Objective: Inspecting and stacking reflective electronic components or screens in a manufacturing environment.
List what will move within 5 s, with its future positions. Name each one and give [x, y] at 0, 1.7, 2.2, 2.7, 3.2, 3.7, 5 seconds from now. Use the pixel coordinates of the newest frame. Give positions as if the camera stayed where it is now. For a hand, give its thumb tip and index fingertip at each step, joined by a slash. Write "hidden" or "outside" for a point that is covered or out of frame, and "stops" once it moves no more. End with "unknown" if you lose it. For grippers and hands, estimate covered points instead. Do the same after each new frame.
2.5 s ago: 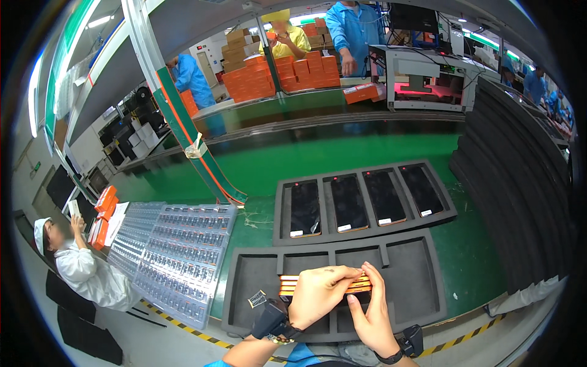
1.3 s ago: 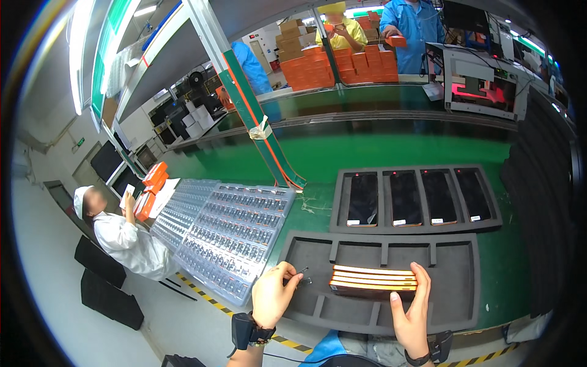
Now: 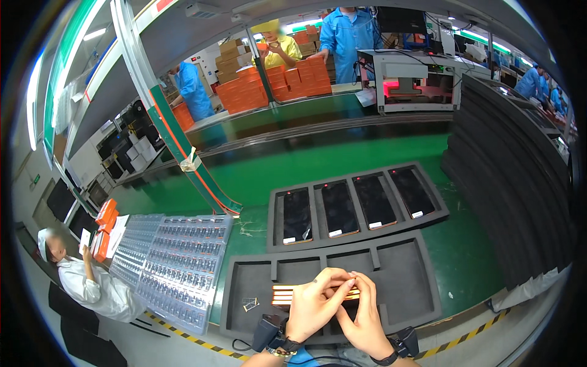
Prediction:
small SIM card tray: [249, 302] [249, 302] [249, 302] [256, 301] [259, 287] [338, 289] hidden
left hand: [350, 282]/[347, 276] [346, 305]/[347, 293] [345, 308]/[350, 290] [255, 303]/[250, 296] [264, 295]/[258, 288] [342, 292]/[335, 289] [349, 301]/[353, 288]

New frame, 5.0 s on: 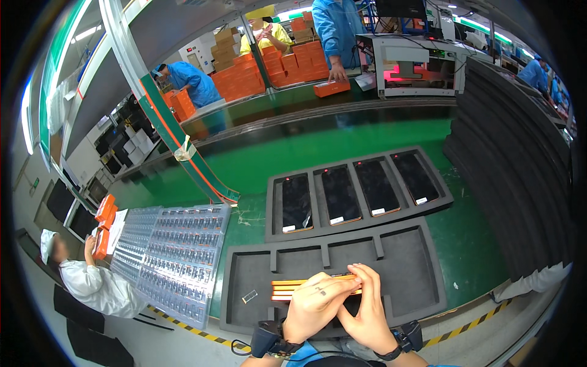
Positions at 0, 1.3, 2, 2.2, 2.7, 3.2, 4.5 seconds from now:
orange-edged smartphone: [307, 298] [306, 293] [307, 294] [306, 294] [318, 297] [318, 294] [323, 295]
orange-edged smartphone: [307, 293] [306, 287] [307, 287] [305, 287] [318, 289] [318, 288] [323, 290]
orange-edged smartphone: [307, 287] [305, 282] [306, 282] [305, 282] [318, 284] [317, 283] [323, 285]
orange-edged smartphone: [307, 282] [305, 277] [306, 278] [305, 277] [317, 279] [317, 277] [323, 279]
left hand: [351, 293]/[355, 280] [353, 287]/[356, 273] [351, 291]/[355, 282] [351, 299]/[353, 284] [253, 292]/[245, 285] [259, 300]/[252, 298] [297, 288]/[293, 283]
right hand: [338, 305]/[352, 267] [347, 295]/[360, 263] [346, 297]/[358, 264] [346, 299]/[357, 265] [338, 299]/[357, 264] [339, 301]/[357, 264] [344, 298]/[357, 263]

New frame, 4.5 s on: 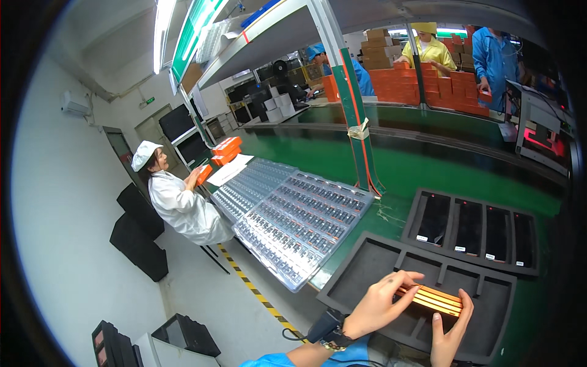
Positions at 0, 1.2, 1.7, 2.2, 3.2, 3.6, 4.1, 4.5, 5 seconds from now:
orange-edged smartphone: [427, 306] [414, 305] [419, 305] [428, 307] [426, 283] stops
orange-edged smartphone: [430, 301] [417, 301] [422, 300] [434, 301] [437, 287] stops
orange-edged smartphone: [433, 296] [417, 296] [423, 296] [437, 297] [443, 289] stops
orange-edged smartphone: [436, 292] [422, 291] [427, 291] [442, 292] [457, 297] [457, 296] [455, 299] stops
left hand: [415, 290]/[414, 284] [437, 319]/[444, 314] [434, 321]/[445, 316] [419, 311]/[433, 285] [418, 309]/[419, 284] stops
right hand: [437, 316]/[462, 291] [428, 321]/[458, 293] [436, 321]/[461, 292] [430, 316]/[468, 289] [450, 314]/[463, 297] stops

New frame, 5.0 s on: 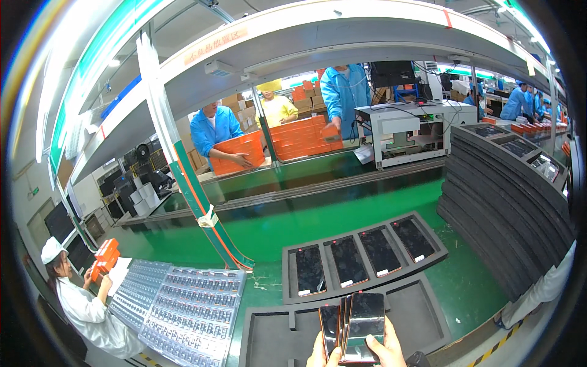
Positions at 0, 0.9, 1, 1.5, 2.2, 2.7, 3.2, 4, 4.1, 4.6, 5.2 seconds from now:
orange-edged smartphone: [328, 330] [291, 329] [278, 328] [309, 336] [300, 325] [301, 326] [298, 326] [296, 328] [294, 328] [295, 330] [277, 332]
orange-edged smartphone: [343, 326] [319, 329] [305, 329] [333, 335] [324, 321] [322, 319] [323, 322] [323, 325] [322, 328] [323, 331] [321, 326]
orange-edged smartphone: [349, 324] [371, 321] [374, 323] [365, 336] [364, 323] stops
orange-edged smartphone: [366, 326] [389, 319] [390, 317] [375, 326] [407, 303] [411, 307] [409, 311] stops
left hand: [338, 348]/[321, 329] [308, 347]/[288, 329] [297, 347]/[275, 328] [329, 356]/[308, 336] [315, 346]/[297, 326] [315, 343]/[295, 325] [315, 343]/[290, 328] [315, 344]/[288, 328] [310, 343]/[283, 327] [316, 346]/[291, 330] [274, 336]/[262, 324]
right hand: [370, 337]/[377, 315] [389, 330]/[398, 304] [391, 332]/[401, 300] [379, 338]/[386, 311] [410, 319]/[423, 294] [424, 317]/[425, 296] [429, 307]/[427, 302] stops

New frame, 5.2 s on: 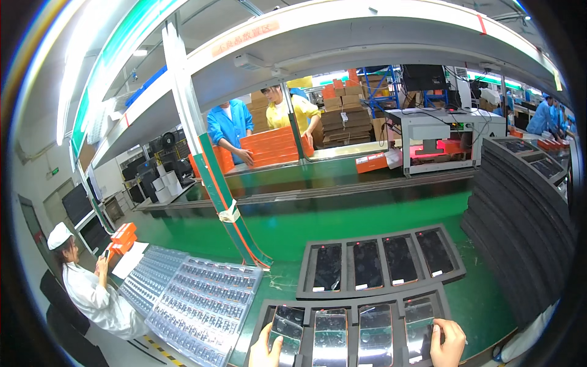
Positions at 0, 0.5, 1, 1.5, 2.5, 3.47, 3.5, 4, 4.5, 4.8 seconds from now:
orange-edged smartphone: [286, 334] [286, 335] [285, 335] [286, 318] [286, 318] [328, 304] [340, 295] [519, 186] [509, 200] [506, 201]
orange-edged smartphone: [330, 338] [330, 338] [330, 338] [330, 338] [330, 338] [387, 319] [399, 314] [530, 203] [523, 216] [523, 218]
orange-edged smartphone: [375, 335] [375, 335] [375, 335] [375, 335] [375, 335] [450, 333] [465, 325] [563, 217] [552, 228] [544, 241]
orange-edged smartphone: [420, 328] [420, 328] [420, 329] [420, 328] [420, 328] [507, 332] [519, 324] hidden hidden hidden
gray four-slot foam tray: [353, 334] [353, 334] [353, 334] [353, 334] [358, 328] [424, 323] [437, 318] [547, 214] [538, 225] [532, 231]
left hand: [283, 337]/[273, 324] [282, 339]/[271, 324] [283, 339]/[272, 324] [287, 341]/[275, 327] [266, 344]/[256, 333] [244, 361]/[257, 335] [246, 361]/[264, 328] [347, 365]/[359, 353] [335, 354]/[344, 348] [335, 358]/[344, 352]

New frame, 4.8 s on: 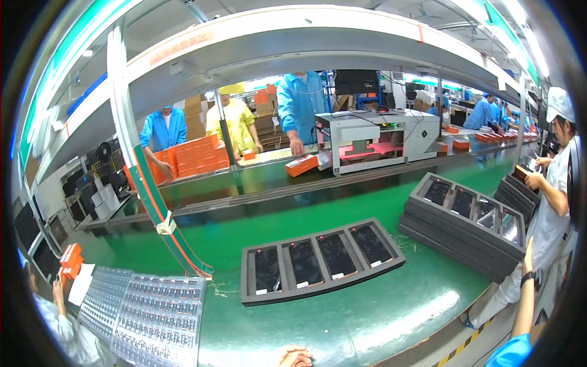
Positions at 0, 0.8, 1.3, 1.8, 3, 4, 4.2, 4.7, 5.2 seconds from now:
gray four-slot foam tray: [320, 261] [320, 261] [320, 261] [320, 263] [306, 336] stops
black-screen smartphone with white label: [267, 271] [267, 271] [267, 271] [263, 274] [237, 348] [238, 344] [232, 341] [277, 345] [286, 344]
black-screen smartphone with white label: [305, 263] [305, 263] [305, 263] [303, 264] [284, 342] [289, 343] stops
black-screen smartphone with white label: [337, 256] [337, 256] [337, 256] [337, 258] [326, 332] [325, 336] [325, 336] [325, 336] [321, 343]
black-screen smartphone with white label: [371, 245] [371, 245] [371, 245] [371, 248] [371, 317] [374, 319] [374, 318] [345, 324] [325, 329]
left hand: [296, 355]/[302, 348] [292, 351]/[297, 345] [320, 337]/[315, 319] [325, 295]/[320, 285] [236, 350]/[213, 335] [243, 347]/[236, 336] [234, 347]/[216, 329] [284, 344]/[249, 322] [291, 345]/[258, 325]
right hand: [530, 238]/[519, 245] [518, 260]/[513, 260] [517, 268]/[513, 267] [513, 295]/[512, 288] [395, 317]/[390, 302] [385, 317]/[387, 300] [377, 323]/[383, 297] [350, 329]/[354, 307] [329, 339]/[336, 316]

